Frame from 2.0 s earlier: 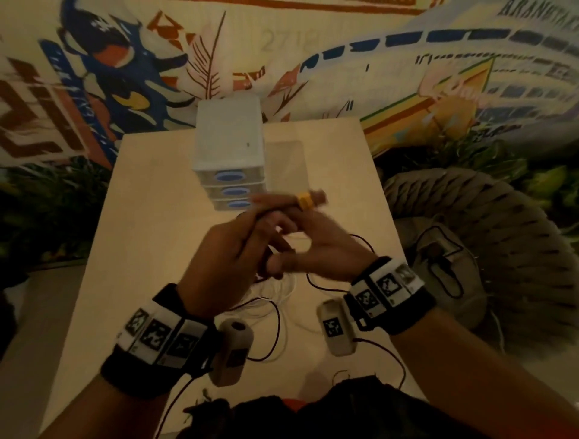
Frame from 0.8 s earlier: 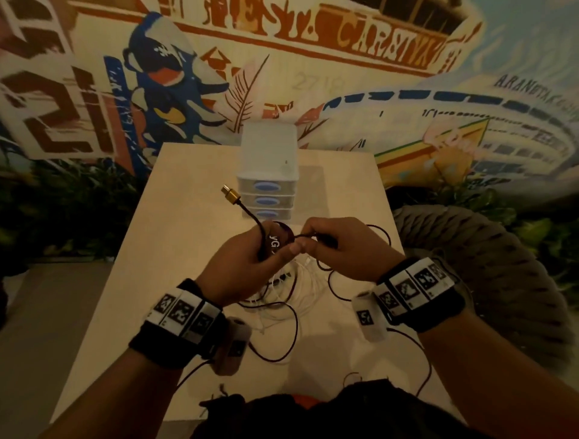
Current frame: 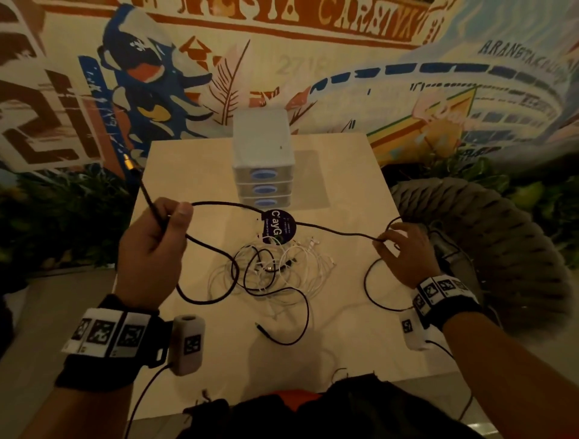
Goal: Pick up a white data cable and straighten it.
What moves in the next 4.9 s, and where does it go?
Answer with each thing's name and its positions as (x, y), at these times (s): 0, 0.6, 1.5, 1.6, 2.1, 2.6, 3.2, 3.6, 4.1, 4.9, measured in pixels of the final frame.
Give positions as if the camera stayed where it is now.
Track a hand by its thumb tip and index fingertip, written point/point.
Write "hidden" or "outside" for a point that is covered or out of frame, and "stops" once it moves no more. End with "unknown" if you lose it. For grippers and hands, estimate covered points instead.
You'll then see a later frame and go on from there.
black cable with gold plug: (244, 207) (294, 201) (223, 231) (220, 236) (237, 281) (260, 286) (254, 332) (240, 354) (257, 313) (250, 309)
left hand: (183, 205)/(184, 229) (301, 219)/(297, 235) (142, 196)/(154, 222) (145, 202)/(156, 228) (237, 260)/(229, 275) (267, 302)/(250, 305) (155, 217)/(180, 237) (218, 240)/(231, 254) (164, 203)/(190, 211) (144, 189)/(171, 181)
right hand: (378, 246)/(382, 243) (307, 239)/(313, 246) (410, 272)/(415, 289) (407, 281)/(412, 306) (338, 398)/(340, 399) (306, 269)/(308, 193) (343, 338)/(356, 354) (299, 336)/(295, 303) (304, 332)/(310, 351) (334, 317)/(342, 327)

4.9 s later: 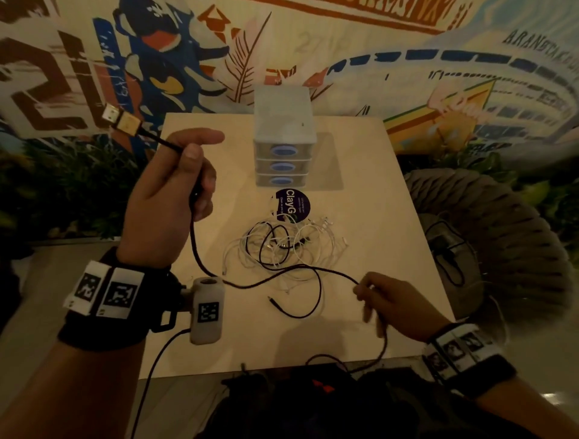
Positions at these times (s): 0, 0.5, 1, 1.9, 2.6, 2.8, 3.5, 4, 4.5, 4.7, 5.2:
black cable with gold plug: (280, 272) (264, 255) (289, 263) (251, 304) (307, 277) (317, 265) (263, 269) (272, 278) (268, 291) (267, 292) (265, 297)
thin black data cable: (285, 267) (285, 267) (285, 267) (285, 267) (285, 267) (285, 267) (280, 257) (285, 248) (283, 245) (283, 245) (276, 254)
left hand: (191, 145)/(217, 139) (216, 167)/(238, 166) (272, 209)/(271, 229) (252, 212)/(271, 223) (329, 227)/(332, 230) (307, 215)/(320, 213) (248, 211)/(260, 216) (258, 220)/(267, 227) (259, 234)/(269, 236) (263, 238)/(274, 244) (261, 251)/(268, 261)
right hand: (354, 289)/(361, 299) (314, 269)/(309, 264) (300, 297)/(301, 299) (321, 335)/(326, 318) (317, 213)/(316, 211) (319, 211)/(313, 201) (281, 224)/(282, 225) (309, 254)/(303, 247) (309, 209)/(301, 210) (301, 225)/(303, 230) (301, 244)/(300, 236)

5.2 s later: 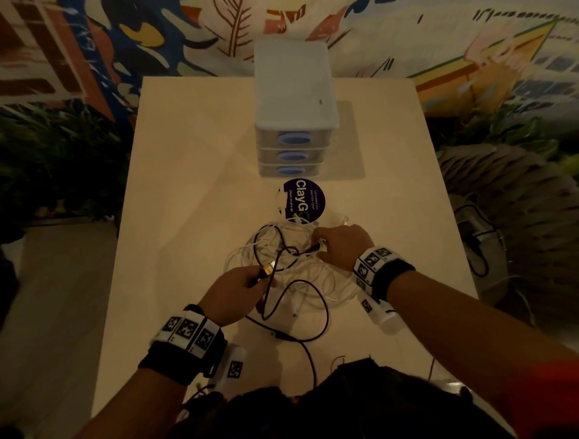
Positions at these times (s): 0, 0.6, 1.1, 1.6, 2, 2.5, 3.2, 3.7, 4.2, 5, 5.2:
black cable with gold plug: (276, 331) (264, 317) (269, 311) (285, 306) (283, 314) (278, 319) (260, 319) (267, 312) (273, 308) (304, 287) (292, 287)
thin black data cable: (289, 284) (280, 270) (289, 266) (311, 259) (311, 261) (311, 260) (342, 262) (370, 261) (346, 257) (374, 275) (370, 278)
tangle of white cables: (294, 265) (337, 262) stops
left hand: (269, 272)/(278, 283) (241, 234)/(251, 239) (268, 230)/(271, 228) (303, 227)/(306, 223) (303, 233)/(304, 231) (267, 218)/(269, 227) (202, 204)/(213, 210) (215, 195)/(227, 200) (249, 207)/(256, 217) (314, 199)/(338, 198) (295, 212)/(323, 206)
right hand: (316, 251)/(314, 240) (327, 225)/(325, 215) (340, 223)/(342, 214) (342, 241)/(347, 229) (325, 247)/(308, 228) (335, 234)/(332, 223) (348, 250)/(346, 266) (368, 243)/(369, 241) (341, 246)/(346, 259) (335, 261)/(334, 255) (343, 270)/(340, 267)

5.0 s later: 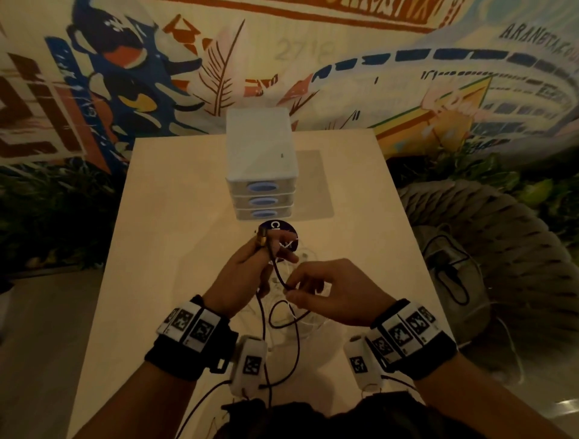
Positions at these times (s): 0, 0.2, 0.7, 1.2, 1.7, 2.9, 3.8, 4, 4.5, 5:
black cable with gold plug: (263, 321) (251, 322) (255, 368) (244, 344) (218, 322) (212, 363) (223, 377) (249, 397) outside outside
thin black data cable: (289, 303) (294, 306) (293, 331) (285, 322) (283, 305) (262, 260) (296, 341) (287, 399) outside outside
left hand: (270, 240)/(291, 238) (254, 253)/(277, 246) (297, 308)/(311, 323) (248, 248)/(268, 258) (208, 225)/(226, 221) (188, 219)/(207, 231) (194, 234)/(204, 226) (197, 243)/(211, 224) (357, 387)/(381, 402) (343, 395)/(358, 410)
right hand: (289, 295)/(289, 289) (301, 303)/(300, 301) (270, 254)/(275, 271) (284, 252)/(292, 266) (298, 291)/(295, 293) (283, 286)/(282, 296) (351, 387)/(361, 408) outside (370, 344)/(353, 370) (345, 338)/(321, 326)

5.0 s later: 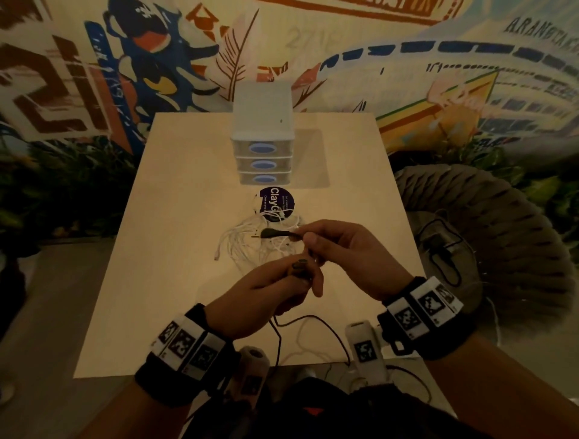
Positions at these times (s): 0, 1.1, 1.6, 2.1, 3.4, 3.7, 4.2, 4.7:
black cable with gold plug: (278, 335) (251, 298) (253, 271) (286, 299) (258, 313) (240, 301) (235, 293) (265, 302)
thin black data cable: (321, 321) (285, 305) (261, 274) (293, 301) (265, 316) (246, 304) (241, 298) (269, 306)
white data cable: hidden hidden hidden hidden hidden hidden (268, 249) (290, 232)
left hand: (305, 279)/(316, 290) (238, 193)/(258, 215) (153, 155)/(171, 173) (206, 182)/(216, 214) (227, 221)/(227, 241) (219, 219)/(221, 233) (221, 219)/(226, 234) (258, 225)/(263, 209)
right hand: (310, 236)/(294, 233) (260, 287)/(254, 268) (294, 299)/(301, 321) (324, 360)/(315, 339) (273, 275)/(280, 281) (255, 280)/(268, 275) (271, 251)/(271, 257) (311, 226)/(307, 234)

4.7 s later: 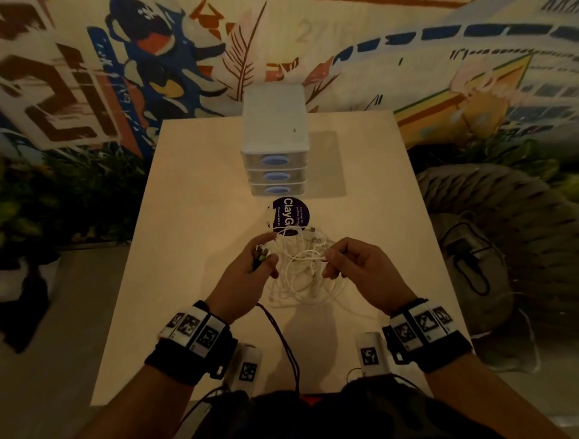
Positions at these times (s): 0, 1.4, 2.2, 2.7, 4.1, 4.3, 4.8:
black cable with gold plug: (282, 339) (265, 343) (272, 347) (269, 349) (298, 355) (307, 364) (312, 368)
thin black data cable: (287, 344) (270, 343) (279, 347) (273, 349) (303, 357) (312, 365) (316, 371)
white data cable: (308, 261) (276, 279) (282, 270) (297, 246) (340, 240) (376, 258) (330, 339)
tangle of white cables: (303, 267) (303, 267) (286, 263) (296, 261) (348, 276) stops
left hand: (273, 253)/(277, 234) (261, 293)/(267, 298) (282, 301)/(289, 307) (266, 283)/(269, 283) (288, 267)/(306, 265) (291, 267)/(310, 261) (317, 256)/(335, 262)
right hand: (331, 254)/(326, 262) (261, 258)/(260, 250) (266, 268)/(262, 263) (305, 219)/(308, 218) (392, 215)/(391, 216) (390, 215)/(386, 212) (326, 326)/(316, 324)

